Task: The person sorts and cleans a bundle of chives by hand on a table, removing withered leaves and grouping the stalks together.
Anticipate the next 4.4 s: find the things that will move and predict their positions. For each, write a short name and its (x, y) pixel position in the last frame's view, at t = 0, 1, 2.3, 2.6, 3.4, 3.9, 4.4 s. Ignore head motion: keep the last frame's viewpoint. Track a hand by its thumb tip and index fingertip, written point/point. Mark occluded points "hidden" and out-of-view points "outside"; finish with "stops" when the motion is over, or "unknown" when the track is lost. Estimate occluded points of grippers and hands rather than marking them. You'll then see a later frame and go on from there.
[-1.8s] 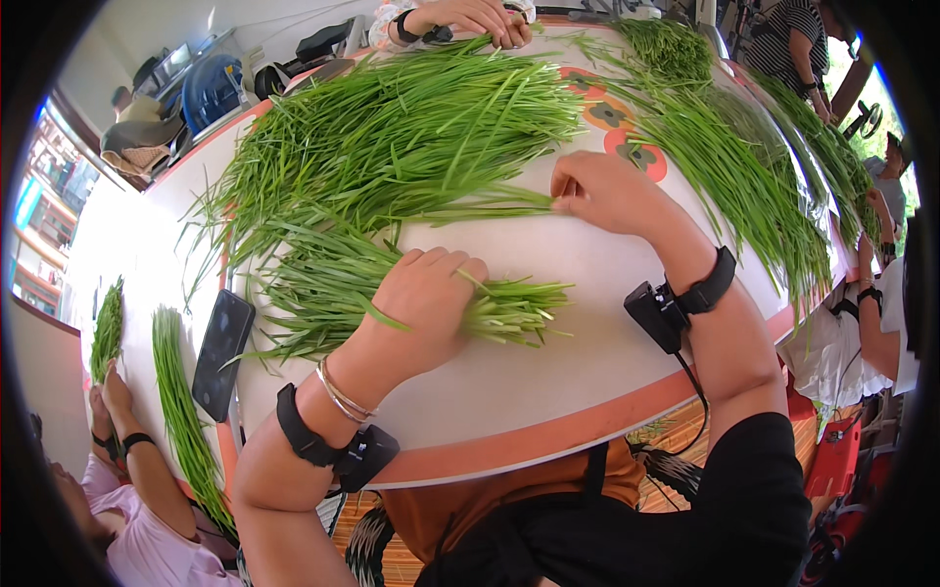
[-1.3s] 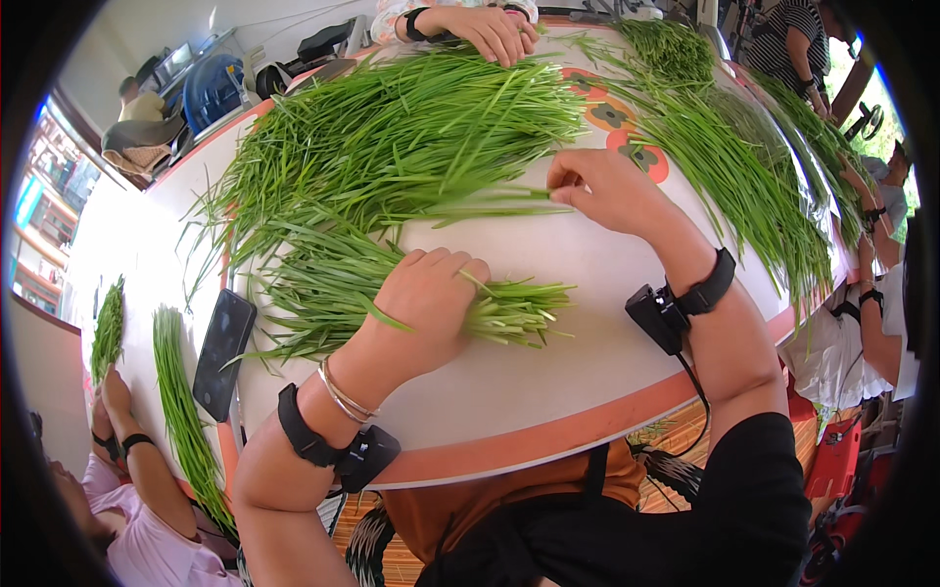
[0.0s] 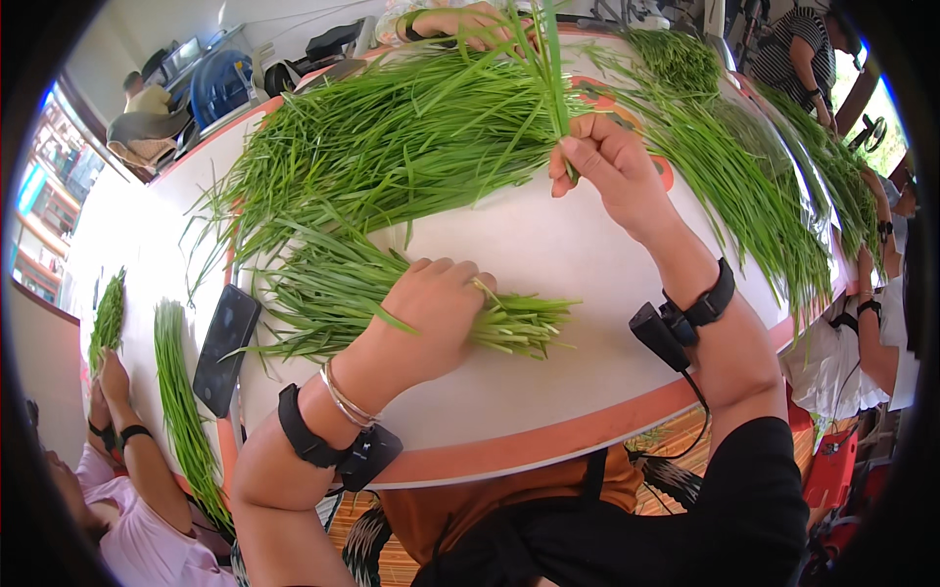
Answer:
gathered bundle of chives: (388, 307) (390, 303) (387, 273) (384, 291) (393, 300) (404, 299) (406, 300)
left hand: (473, 333)/(482, 298) (470, 324)/(482, 293) (473, 295)/(491, 257) (458, 302)/(465, 261) (478, 337)/(508, 305) (488, 327)/(508, 296) (483, 330)/(501, 302)
right hand: (559, 149)/(554, 153) (540, 190)/(544, 177) (537, 222)/(527, 223) (544, 200)/(531, 184) (543, 221)/(554, 215) (516, 290)/(518, 281) (561, 186)/(546, 146)

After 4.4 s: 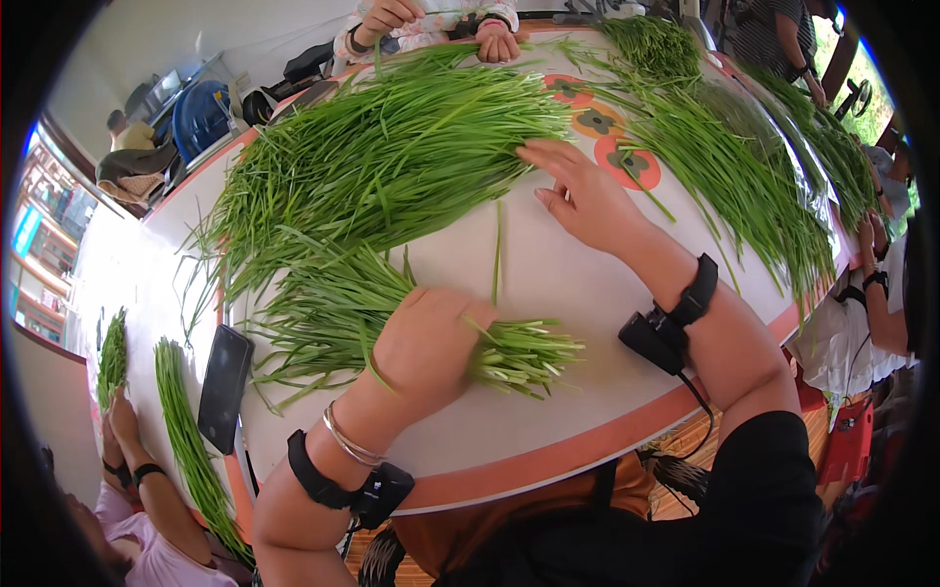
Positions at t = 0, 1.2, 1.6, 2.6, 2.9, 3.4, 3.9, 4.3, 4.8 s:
gathered bundle of chives: (394, 329) (414, 335) (410, 339) (401, 334) (395, 336) (395, 333) stops
left hand: (475, 352)/(489, 324) (455, 355)/(477, 328) (465, 355)/(490, 331) (467, 351)/(488, 328) (467, 358)/(492, 321) (471, 356)/(490, 323) (467, 352)/(482, 319) (467, 359)/(494, 321) (478, 350)/(492, 317)
right hand: (544, 194)/(526, 154) (522, 227)/(504, 193) (528, 183)/(539, 165) (534, 253)/(540, 242) (526, 260)/(533, 243) (541, 241)/(545, 230) (554, 241)/(549, 230) (548, 307)/(549, 286) (553, 279)/(550, 269)

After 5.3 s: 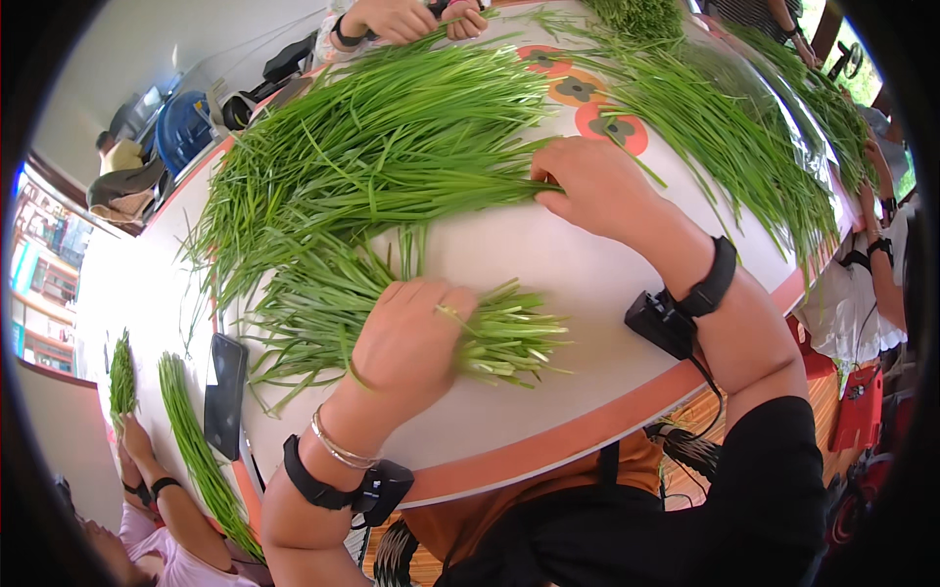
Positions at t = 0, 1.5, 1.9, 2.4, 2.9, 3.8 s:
left hand: (458, 344)/(468, 315) (468, 340)/(473, 296) (463, 340)/(470, 300) (463, 335)/(471, 288) (471, 346)/(495, 279) (461, 338)/(471, 296)
right hand: (543, 195)/(544, 173) (495, 281)/(492, 272) (548, 195)/(550, 185) (507, 227)/(505, 221) (546, 197)/(550, 186) (538, 176)/(538, 160)

